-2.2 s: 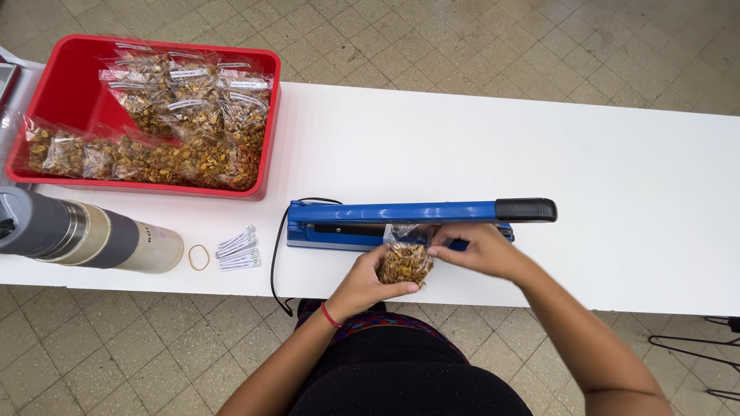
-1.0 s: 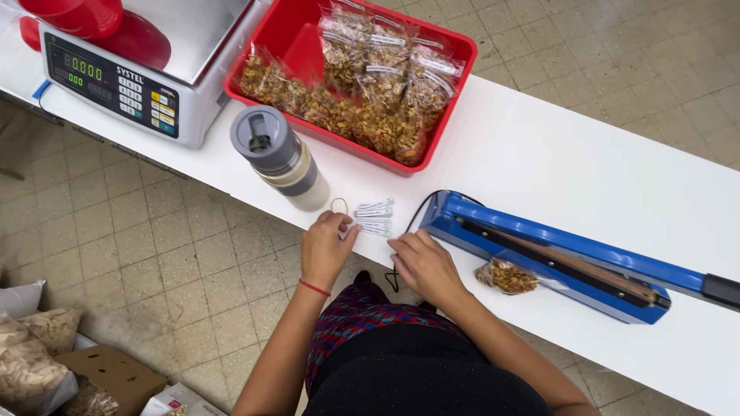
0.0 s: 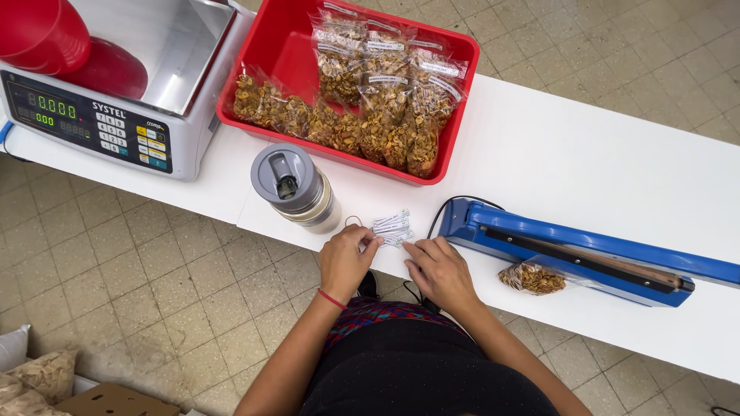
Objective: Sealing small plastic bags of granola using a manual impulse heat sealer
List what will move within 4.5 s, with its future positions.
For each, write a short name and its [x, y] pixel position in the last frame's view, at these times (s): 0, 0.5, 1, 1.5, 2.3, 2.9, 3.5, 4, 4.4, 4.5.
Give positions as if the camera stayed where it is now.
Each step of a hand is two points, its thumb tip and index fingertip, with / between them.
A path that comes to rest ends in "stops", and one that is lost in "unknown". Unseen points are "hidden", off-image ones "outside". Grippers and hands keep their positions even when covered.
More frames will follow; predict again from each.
clear bag of granola: [534, 277] [534, 277] [534, 277] [535, 279] [534, 280] [534, 279] [529, 278] [539, 299] [552, 285] [552, 285]
small white paper label: hidden [390, 239] [405, 246] [578, 295] hidden hidden [563, 276] [569, 291] [589, 267] [589, 267]
left hand: [379, 239]/[374, 244] [377, 237]/[377, 237] [392, 246]/[396, 244] [544, 282]/[554, 268] [565, 284]/[563, 283] [566, 277]/[567, 277] [559, 283]/[572, 267] [574, 340]/[555, 301] [601, 317]/[582, 294] [601, 316]/[580, 293]
right hand: [408, 261]/[405, 249] [405, 242]/[406, 235] [422, 246]/[411, 241] [594, 304]/[591, 302] [596, 286]/[595, 284] [595, 287]/[585, 281] [582, 289]/[579, 287] [597, 301]/[591, 297] [608, 271]/[610, 259] [615, 268]/[618, 254]

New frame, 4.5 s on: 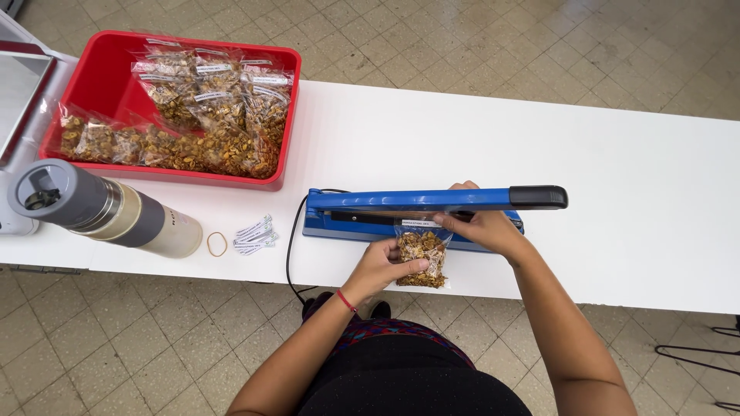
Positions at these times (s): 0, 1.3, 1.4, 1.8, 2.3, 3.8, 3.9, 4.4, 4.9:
right hand: [435, 217]/[439, 205] [505, 199]/[497, 211] [507, 198]/[497, 211] [505, 201]/[494, 213] [503, 197]/[493, 210] [404, 236]/[399, 195] [410, 203]/[411, 167] [383, 209]/[389, 180] [442, 214]/[447, 195]

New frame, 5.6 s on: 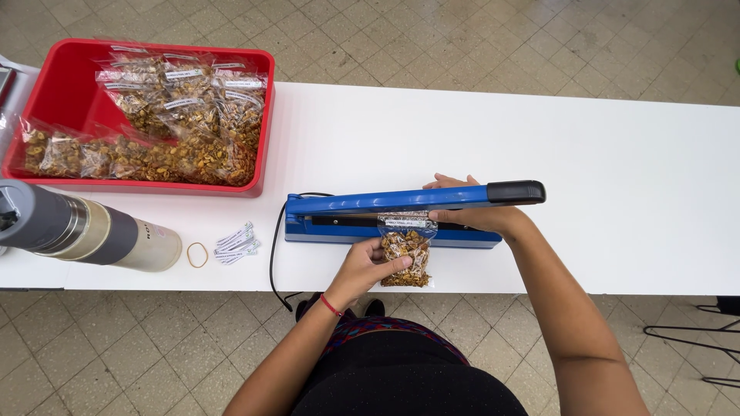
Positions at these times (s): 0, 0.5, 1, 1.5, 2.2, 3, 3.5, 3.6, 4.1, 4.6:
clear bag of granola: [406, 253] [407, 253] [407, 254] [408, 255] [373, 270] [186, 108] [57, 58] [74, 67] [104, 66] [104, 66]
small white paper label: [405, 223] [406, 224] [406, 223] [407, 222] [377, 246] [164, 116] [48, 45] [67, 56] [103, 53] [139, 50]
left hand: [417, 257]/[406, 253] [417, 257]/[408, 251] [414, 251]/[411, 247] [411, 251]/[410, 247] [378, 293]/[364, 269] [217, 276]/[223, 258] unknown
right hand: [422, 217]/[430, 196] [429, 222]/[431, 193] [420, 219]/[422, 193] [427, 215]/[416, 205] [404, 270]/[399, 230] [190, 137]/[175, 74] [74, 71]/[62, 42] [90, 76]/[77, 50] [62, 40]/[68, 9] [245, 112]/[227, 127]

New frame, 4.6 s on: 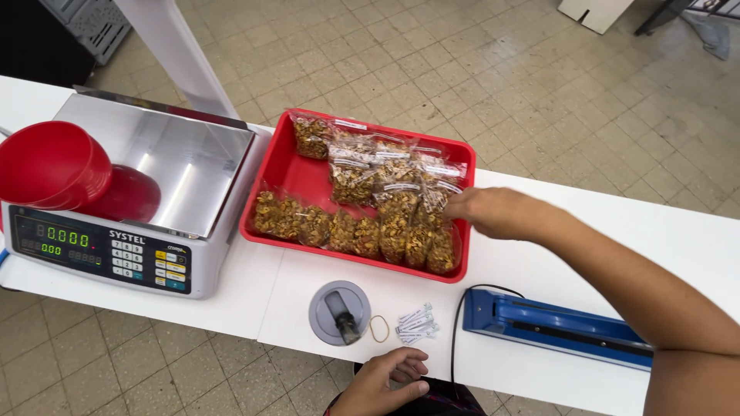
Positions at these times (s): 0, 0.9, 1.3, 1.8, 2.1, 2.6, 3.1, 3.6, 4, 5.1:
clear bag of granola: [441, 247] [574, 370] [589, 389] [620, 397] [613, 391] [606, 386] [606, 383] [601, 382] [598, 374] [611, 380]
left hand: [427, 385]/[427, 362] [607, 410]/[590, 358] outside/[612, 384] outside/[649, 405] [635, 400]/[639, 397] [628, 398]/[621, 393] [617, 386]/[617, 384] [611, 379]/[609, 376] [614, 378]/[610, 376] [633, 386]/[631, 386]
right hand: [477, 213]/[450, 221] [652, 398]/[655, 388] [662, 414]/outside [677, 414]/outside [667, 407]/[674, 408] [648, 413]/[650, 394] [672, 401]/[669, 399] [663, 397]/[658, 395] [661, 391]/[656, 386] [681, 387]/[667, 385]

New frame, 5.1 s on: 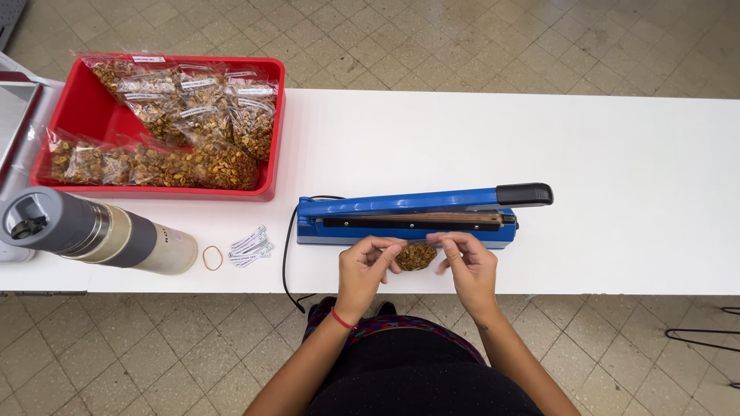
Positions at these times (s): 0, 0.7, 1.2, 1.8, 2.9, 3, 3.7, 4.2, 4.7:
clear bag of granola: [415, 254] [413, 257] [415, 257] [412, 271] [416, 249] [415, 248] [415, 253] [417, 252] [422, 244]
left hand: [399, 247]/[401, 248] [401, 253]/[400, 245] [391, 250]/[394, 245] [423, 285]/[420, 266] [416, 253]/[415, 249] [416, 254]/[414, 249] [410, 257]/[409, 249] [405, 264]/[418, 243] [395, 250]/[423, 232]
right hand: [445, 239]/[437, 241] [431, 250]/[431, 244] [436, 252]/[435, 254] [434, 244]/[433, 246] [437, 208]/[441, 203] [428, 215]/[424, 208] [413, 259]/[386, 221] [413, 257]/[387, 217] [432, 211]/[431, 180]

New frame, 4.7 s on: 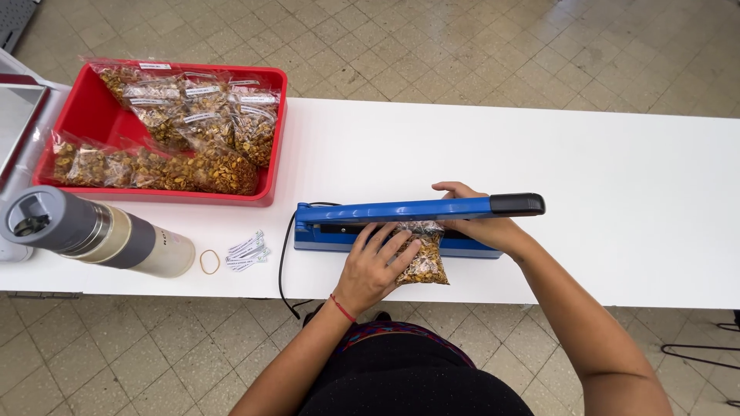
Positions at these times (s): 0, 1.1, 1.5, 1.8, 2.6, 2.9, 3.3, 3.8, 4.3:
left hand: [394, 258]/[422, 240] [408, 270]/[422, 242] [404, 265]/[419, 246] [399, 264]/[418, 245] [391, 263]/[417, 244] [393, 263]/[418, 247] [397, 263]/[417, 248] [410, 260]/[423, 254] [408, 261]/[422, 255]
right hand: [431, 220]/[431, 189] [436, 215]/[437, 196] [397, 226]/[390, 198] [390, 223]/[381, 192] [501, 199]/[500, 197] [480, 207]/[478, 215] stops

